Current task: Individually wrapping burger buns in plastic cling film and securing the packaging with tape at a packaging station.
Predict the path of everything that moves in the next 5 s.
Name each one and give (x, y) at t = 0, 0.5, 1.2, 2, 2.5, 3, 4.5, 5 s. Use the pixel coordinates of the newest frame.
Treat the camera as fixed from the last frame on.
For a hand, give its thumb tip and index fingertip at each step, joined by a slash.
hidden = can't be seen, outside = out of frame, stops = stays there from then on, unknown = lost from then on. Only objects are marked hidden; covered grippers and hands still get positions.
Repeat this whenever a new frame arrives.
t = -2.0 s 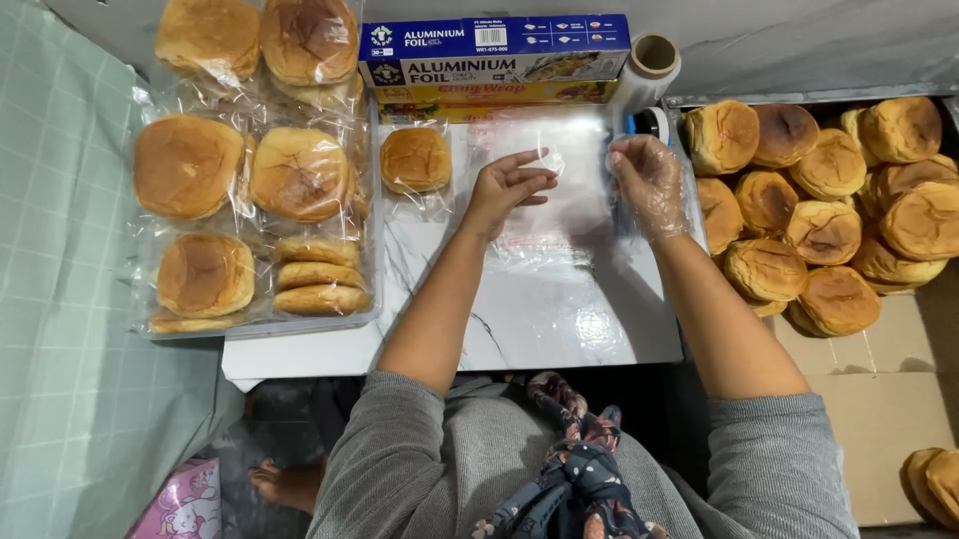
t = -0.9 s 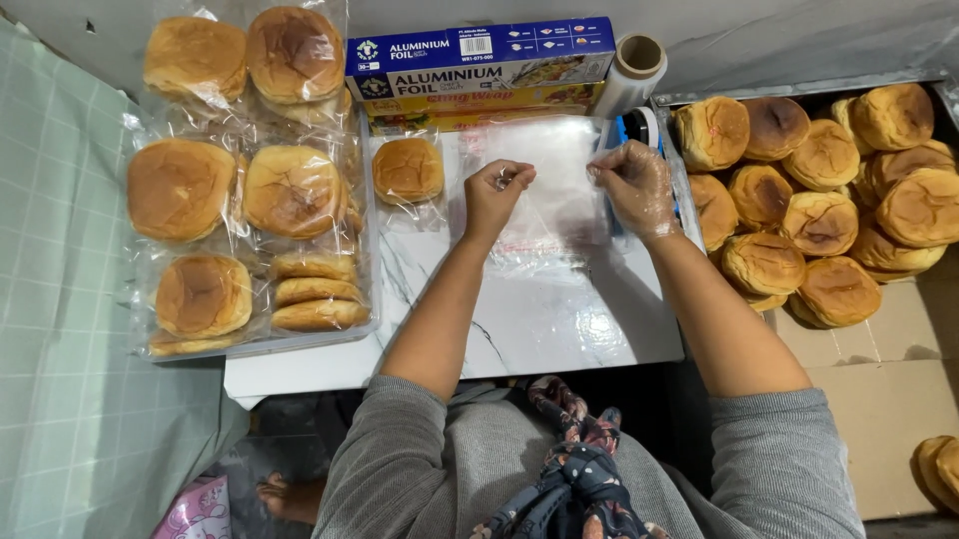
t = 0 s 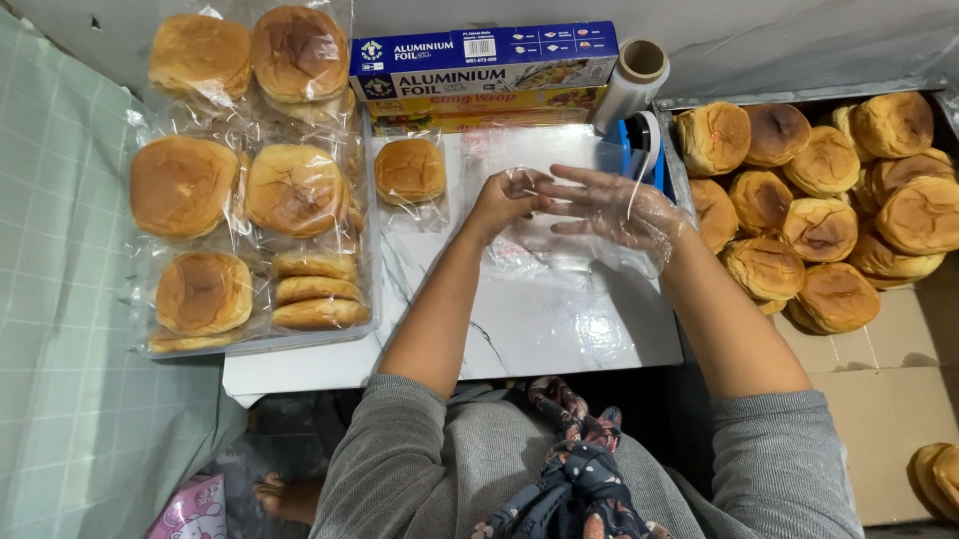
golden burger bun: (920, 216) (920, 216) (920, 216) (920, 216) (938, 208) (933, 196) (560, 165) (535, 184)
clear plastic bag: (587, 213) (576, 201) (565, 218) (543, 184) (538, 183) (533, 184) (550, 186) (553, 187)
left hand: (555, 205)/(548, 179) (561, 213)/(556, 163) (533, 171)/(547, 160) (491, 156)/(511, 144) (484, 156)/(504, 146) (478, 157)/(497, 147) (524, 173)/(523, 157) (538, 187)/(527, 168)
right hand: (589, 194)/(551, 169) (613, 171)/(585, 119) (563, 201)/(548, 154) (946, 241)/(910, 273) (938, 218)/(923, 230) (923, 206)/(933, 208) (575, 165)/(585, 138) (565, 172)/(572, 156)

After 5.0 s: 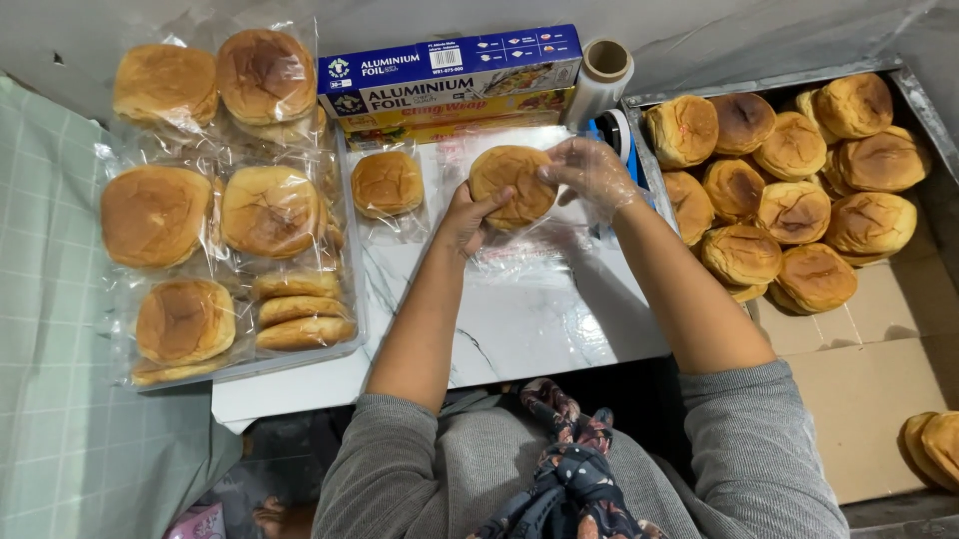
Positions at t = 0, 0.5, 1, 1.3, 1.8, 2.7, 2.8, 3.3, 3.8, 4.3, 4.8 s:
golden burger bun: (512, 186) (487, 166) (471, 158) (497, 167) (526, 202) (516, 195) (514, 194) (510, 173) (514, 184) (512, 180) (508, 179)
clear plastic bag: (532, 187) (505, 151) (490, 139) (512, 145) (523, 193) (515, 186) (515, 186) (511, 172) (516, 182) (519, 179) (511, 180)
left hand: (516, 189)/(505, 171) (487, 165)/(477, 159) (465, 164)/(463, 151) (495, 176)/(492, 158) (508, 187)/(502, 157) (472, 160)/(478, 163) (465, 158)/(475, 163) (463, 159)/(480, 166) (475, 170)/(479, 193) (478, 189)/(478, 202) (476, 185)/(473, 202)
right hand: (542, 173)/(547, 156) (622, 100)/(571, 132) (571, 134)/(569, 121) (528, 158)/(530, 144) (536, 189)/(540, 167) (561, 151)/(558, 151) (559, 146)/(557, 151) (557, 145)/(558, 152) (566, 162)/(575, 177) (575, 178)/(586, 166) (519, 202)/(518, 194)

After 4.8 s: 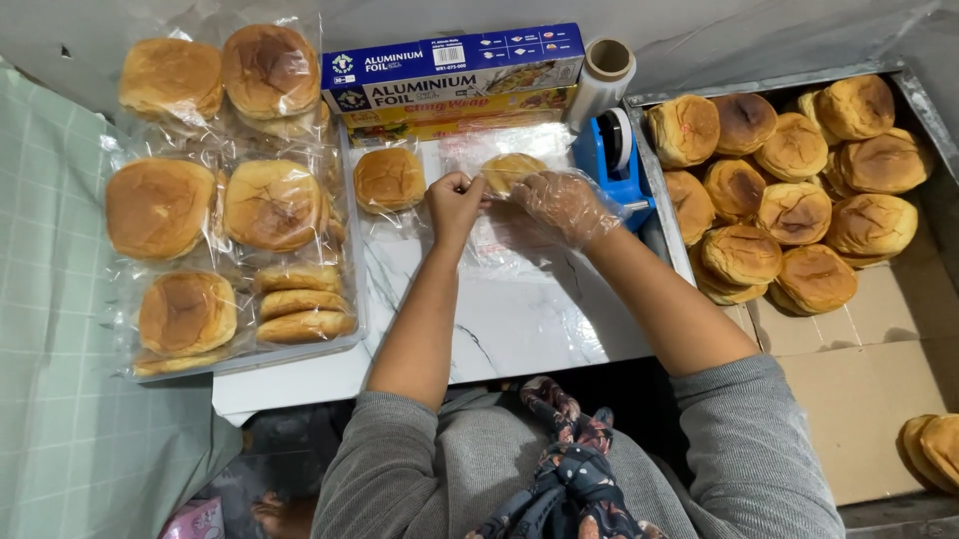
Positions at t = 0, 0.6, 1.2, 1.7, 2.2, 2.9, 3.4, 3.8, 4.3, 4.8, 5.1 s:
golden burger bun: (512, 175) (529, 154) (499, 164) (496, 148) (246, 247) (166, 317) (176, 307) stops
clear plastic bag: (515, 177) (529, 148) (499, 158) (494, 142) (247, 243) (166, 317) (173, 309) stops
left hand: (481, 182)/(477, 198) (506, 175)/(470, 140) (493, 165)/(488, 158) (488, 154)/(477, 144) (235, 267)/(154, 254) (156, 339)/(104, 362) (212, 318)/(79, 355) (208, 316)/(135, 302) (149, 351)/(61, 358) (519, 202)/(528, 173) (511, 205)/(519, 196)
right hand: (523, 198)/(522, 191) (550, 160)/(553, 149) (534, 193)/(532, 185) (531, 226)/(554, 193) (525, 222)/(541, 191) (526, 224)/(530, 191) (529, 224)/(534, 191) (530, 223)/(535, 192) (534, 224)/(536, 191) (546, 230)/(534, 194) (548, 229)/(535, 199)

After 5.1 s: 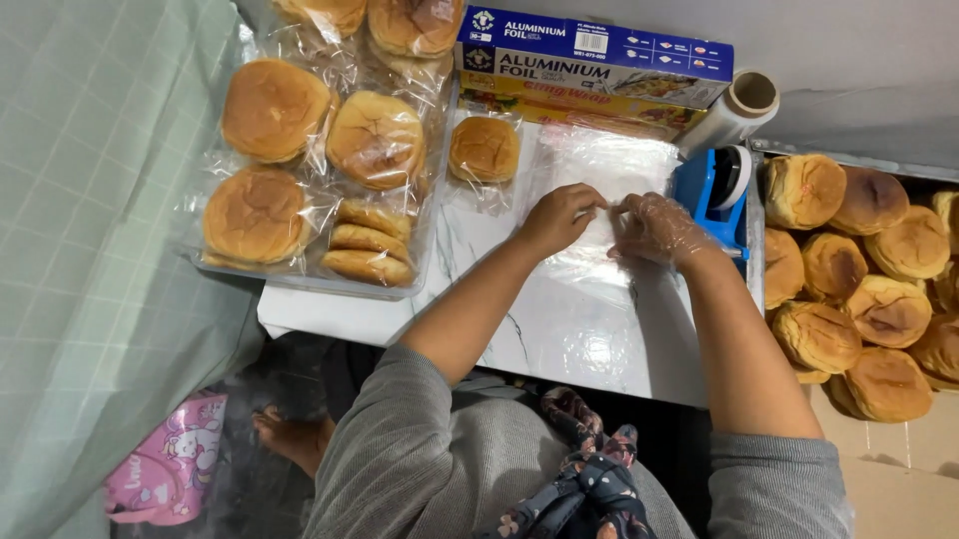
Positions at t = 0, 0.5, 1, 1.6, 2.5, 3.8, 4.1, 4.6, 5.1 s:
clear plastic bag: (599, 198) (603, 200) (608, 186) (611, 171) (617, 180) (616, 186) (619, 181) (612, 196) (613, 202)
left hand: (592, 213)/(605, 207) (586, 195)/(600, 190) (565, 166)/(568, 160) (583, 181)/(580, 149) (596, 187)/(594, 180) (599, 197)/(579, 196) (592, 181)/(587, 171) (605, 196)/(603, 188) (598, 197)/(581, 194)
right hand: (621, 248)/(617, 214) (626, 228)/(624, 223) (657, 189)/(657, 187) (644, 188)/(630, 195) (665, 182)/(675, 174) (642, 191)/(666, 203) (665, 190)/(680, 186) (659, 207)/(636, 191) (654, 187)/(642, 184)

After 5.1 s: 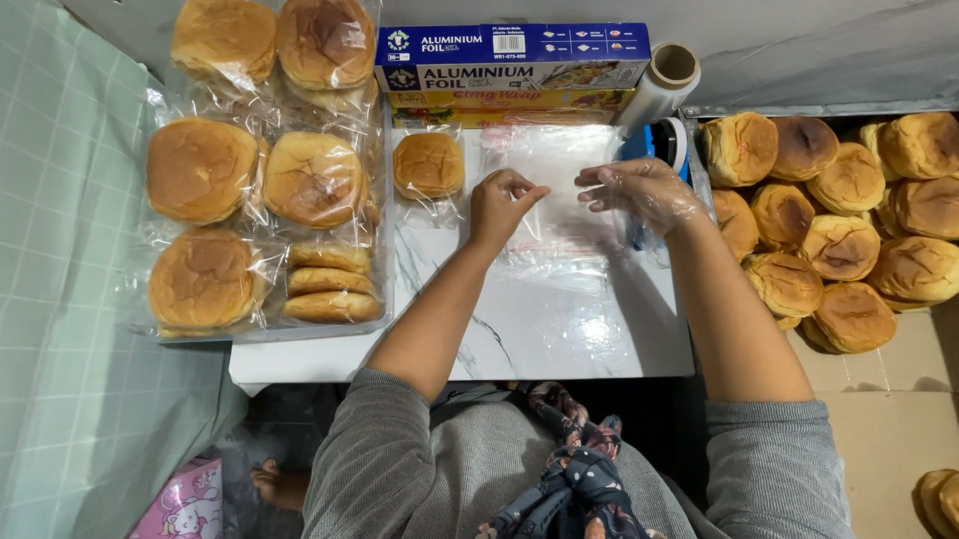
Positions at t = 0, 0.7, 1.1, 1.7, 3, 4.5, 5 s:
clear plastic bag: (559, 195) (571, 212) (565, 207) (574, 222) (564, 227) (563, 194) (567, 223)
left hand: (547, 190)/(531, 190) (545, 191)/(564, 177) (526, 168)/(551, 157) (518, 168)/(560, 165) (506, 164)/(566, 163) (532, 177)/(520, 141) (530, 172)/(546, 163)
right hand: (596, 172)/(584, 172) (595, 202)/(565, 176) (588, 216)/(561, 153) (574, 223)/(543, 192) (552, 220)/(526, 181) (593, 175)/(572, 139) (556, 209)/(539, 173)

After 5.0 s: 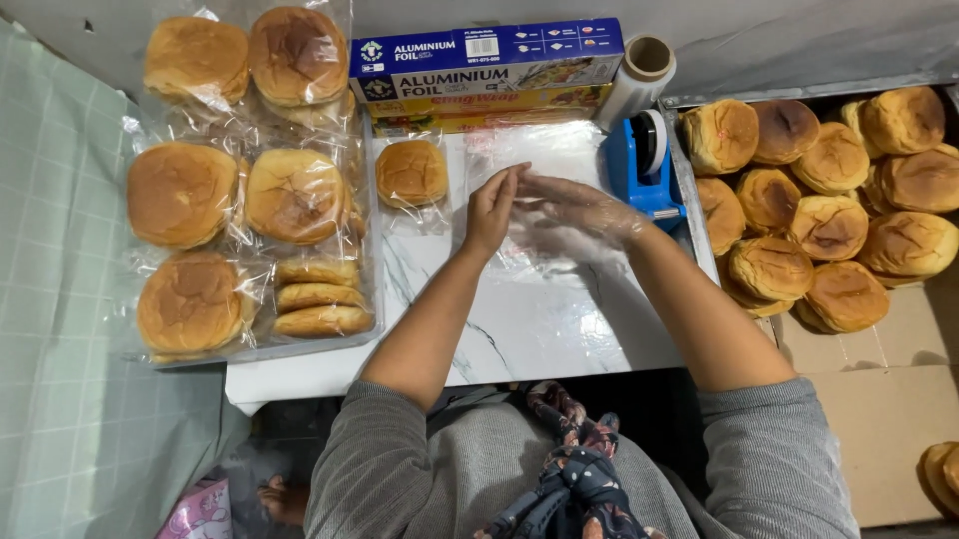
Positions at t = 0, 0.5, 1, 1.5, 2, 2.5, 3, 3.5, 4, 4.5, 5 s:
golden burger bun: (847, 295) (847, 295) (847, 295) (847, 294) (846, 295) (772, 156) (601, 174) (543, 193) (527, 198) (503, 175) (504, 173)
clear plastic bag: (551, 222) (559, 222) (546, 198) (547, 199) (547, 195) (541, 195) (539, 197) (550, 201) (546, 204) (535, 166) (531, 156)
left hand: (512, 174)/(528, 164) (511, 178)/(530, 162) (496, 168)/(515, 161) (495, 169)/(513, 162) (492, 170)/(511, 162) (485, 168)/(508, 160) (496, 168)/(512, 159) (534, 197)/(524, 167) (522, 190)/(516, 178) (495, 181)/(494, 172) (485, 177)/(495, 160)
right hand: (539, 209)/(520, 174) (543, 205)/(527, 170) (860, 205)/(854, 198) (847, 283)/(883, 294) (825, 291)/(873, 298) (773, 158)/(798, 122) (609, 167)/(608, 152) (564, 202)/(566, 174) (549, 212)/(560, 191) (635, 138)/(579, 162) (582, 158)/(583, 140)

